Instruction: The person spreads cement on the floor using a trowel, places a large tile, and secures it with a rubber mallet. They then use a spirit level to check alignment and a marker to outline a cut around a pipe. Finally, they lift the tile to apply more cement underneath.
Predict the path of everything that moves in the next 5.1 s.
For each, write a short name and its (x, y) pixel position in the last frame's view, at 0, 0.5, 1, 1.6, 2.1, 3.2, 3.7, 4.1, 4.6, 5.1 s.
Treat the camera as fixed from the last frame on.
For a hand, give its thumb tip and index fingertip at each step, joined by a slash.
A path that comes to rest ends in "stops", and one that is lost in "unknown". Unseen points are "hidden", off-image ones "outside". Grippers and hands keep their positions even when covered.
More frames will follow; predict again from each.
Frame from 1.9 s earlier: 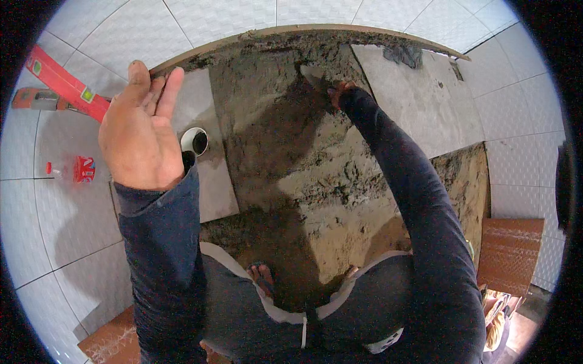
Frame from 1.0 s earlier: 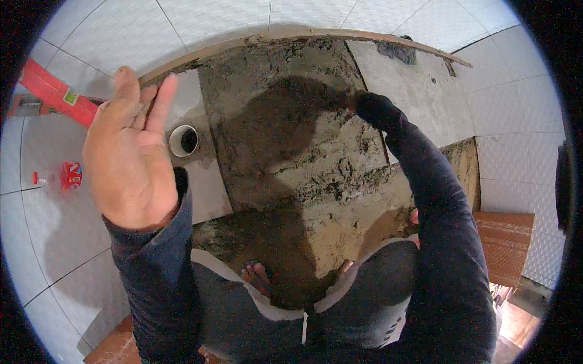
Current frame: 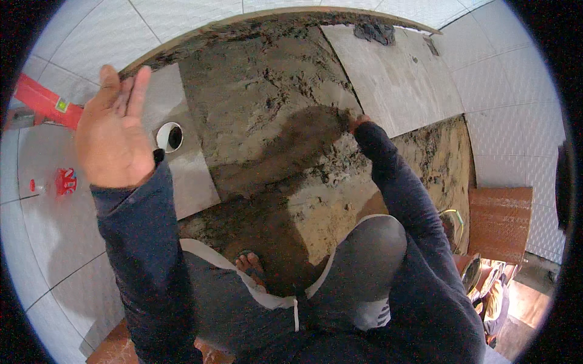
metal trowel with wooden handle: (343, 118) (329, 99) (326, 82) (352, 121) (334, 107) (433, 250) (422, 250) (409, 253) (436, 258) (353, 136)
large gray floor tile: (264, 24) (256, 20) (256, 21) (259, 28) (251, 24) (246, 5) (250, 9) (239, 24) (271, 45) (250, 42)
left hand: (109, 80)/(120, 76) (104, 71)/(112, 74) (110, 68)/(118, 72) (104, 74)/(116, 71) (99, 71)/(116, 74) (75, 83)/(80, 80) (91, 78)/(91, 74) (122, 77)/(104, 83) (126, 57)/(130, 61) (121, 62)/(119, 55)
right hand: (344, 121)/(350, 119) (334, 115)/(344, 115) (313, 72)/(319, 74) (358, 134)/(365, 136) (351, 122)/(358, 126) (434, 256)/(436, 255) (421, 258)/(421, 259) (406, 262)/(413, 261) (435, 267)/(437, 263) (362, 162)/(367, 151)

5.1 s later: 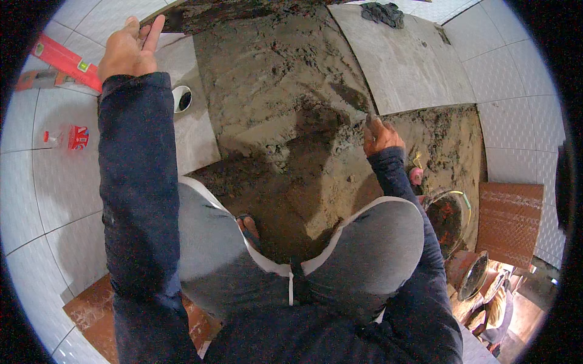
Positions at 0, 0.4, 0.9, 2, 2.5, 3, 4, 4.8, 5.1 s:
metal trowel with wooden handle: (360, 106) (347, 129) (368, 128) (370, 114) (339, 110) (265, 143) (244, 148) (260, 100) (288, 90)
large gray floor tile: (255, 7) (252, 6) (257, 4) (246, 2) (249, 7) (283, 7) (230, 5) (243, 4) (229, 0)
left hand: (146, 18)/(145, 17) (143, 23)/(145, 30) (125, 27)/(135, 22) (128, 24)/(141, 26) (150, 27)/(146, 36) (160, 11)/(169, 15) (129, 18)/(135, 20) (134, 19)/(139, 23) (129, 16)/(133, 17)
right hand: (368, 131)/(374, 122) (357, 148)/(362, 143) (372, 147)/(378, 142) (365, 133)/(373, 135) (340, 123)/(344, 133) (276, 154)/(284, 152) (263, 148)/(271, 140) (284, 110)/(282, 99) (307, 106)/(309, 98)

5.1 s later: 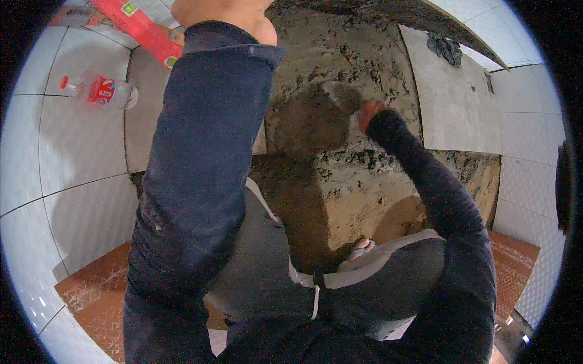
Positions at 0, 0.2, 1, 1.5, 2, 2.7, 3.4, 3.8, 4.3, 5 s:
metal trowel with wooden handle: (347, 99) (359, 87) (355, 77) (358, 118) (284, 138) (304, 150) (301, 148) (384, 146) (359, 114) (372, 137)
large gray floor tile: (383, 7) (375, 4) outside (389, 9) (391, 18) (408, 37) (443, 44) (479, 59) (314, 13) (329, 10)
left hand: outside outside outside outside outside outside outside outside (203, 7)/outside outside
right hand: (363, 122)/(365, 113) (371, 109)/(376, 107) (362, 84)/(371, 81) (363, 137)/(372, 133) (294, 150)/(302, 149) (322, 161)/(324, 153) (318, 167)/(326, 161) (397, 159)/(398, 154) (370, 129)/(368, 137) (377, 155)/(383, 156)

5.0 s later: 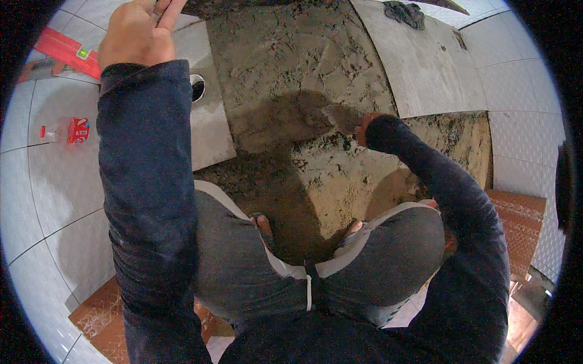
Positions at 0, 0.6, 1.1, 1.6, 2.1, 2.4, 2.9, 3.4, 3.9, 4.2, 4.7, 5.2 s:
metal trowel with wooden handle: (344, 118) (384, 124) (395, 144) (397, 135) (465, 235) (459, 238) (448, 242) (437, 246) stops
large gray floor tile: (255, 5) outside outside outside outside outside (333, 44) (311, 71) (312, 74) (296, 82) (293, 77) (293, 72)
left hand: (170, 10)/outside outside/(168, 5) (167, 4)/(161, 7) (171, 3)/(167, 7) (149, 5)/(165, 11) (149, 0)/(161, 5) (207, 101)/(208, 102) (232, 150)/(235, 153) (242, 86)/(225, 76) (232, 63)/(223, 47) (263, 42)/(248, 25) (280, 34)/(273, 16)
right hand: (350, 135)/(358, 135) (392, 137)/(399, 141) (399, 161)/(406, 162) (396, 148)/(399, 154) (458, 250)/(465, 249) (476, 159)/(473, 154) (444, 80)/(434, 84) (389, 114)/(389, 118) (388, 117)/(386, 121) (372, 131)/(377, 129) (326, 13)/outside (285, 16)/outside

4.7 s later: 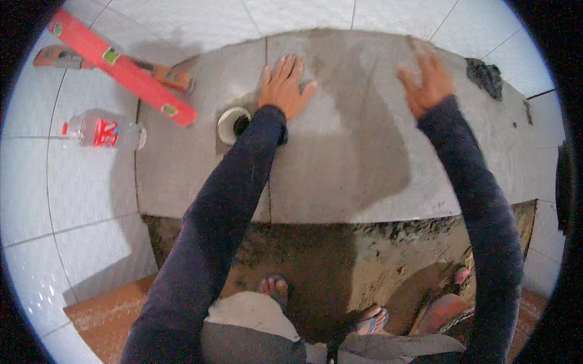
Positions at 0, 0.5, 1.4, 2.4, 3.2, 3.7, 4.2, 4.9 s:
large gray floor tile: (342, 132) (342, 126) (356, 120) stops
rubber mallet with wooden handle: hidden hidden hidden (415, 307) (415, 307) (420, 306) (427, 304) (404, 92)
left hand: (313, 84)/(298, 58) (335, 75)/(329, 51) (338, 69)/(331, 47) (330, 60)/(322, 42) (374, 62)/(367, 41) (375, 62)/(367, 40) (379, 62)/(372, 42) (383, 63)/(380, 44)
right hand: (398, 66)/(409, 41) (344, 56)/(361, 36) (364, 23)/(388, 14) (373, 356)/(376, 357) (384, 324)/(382, 317) (387, 319)/(390, 322) (418, 324)/(429, 318) (424, 117)/(427, 122)

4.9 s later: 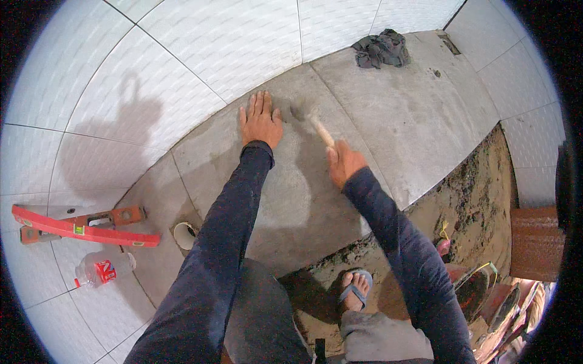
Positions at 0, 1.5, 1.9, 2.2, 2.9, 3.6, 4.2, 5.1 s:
rubber mallet with wooden handle: (312, 122) (299, 111) (288, 90) (284, 98) (291, 94) (278, 145) (284, 90) (287, 87)
left hand: (276, 110)/(267, 92) (266, 111)/(253, 95) (263, 112)/(251, 95) (262, 114)/(249, 99) (259, 117)/(247, 99) (250, 120)/(243, 103) (256, 116)/(246, 100) (258, 116)/(243, 101)
right hand: (329, 149)/(336, 149) (318, 140)/(328, 148) (306, 130)/(317, 134) (305, 132)/(316, 136) (304, 134)/(317, 138) (297, 182)/(306, 186) (301, 125)/(312, 131) (298, 121)/(309, 125)

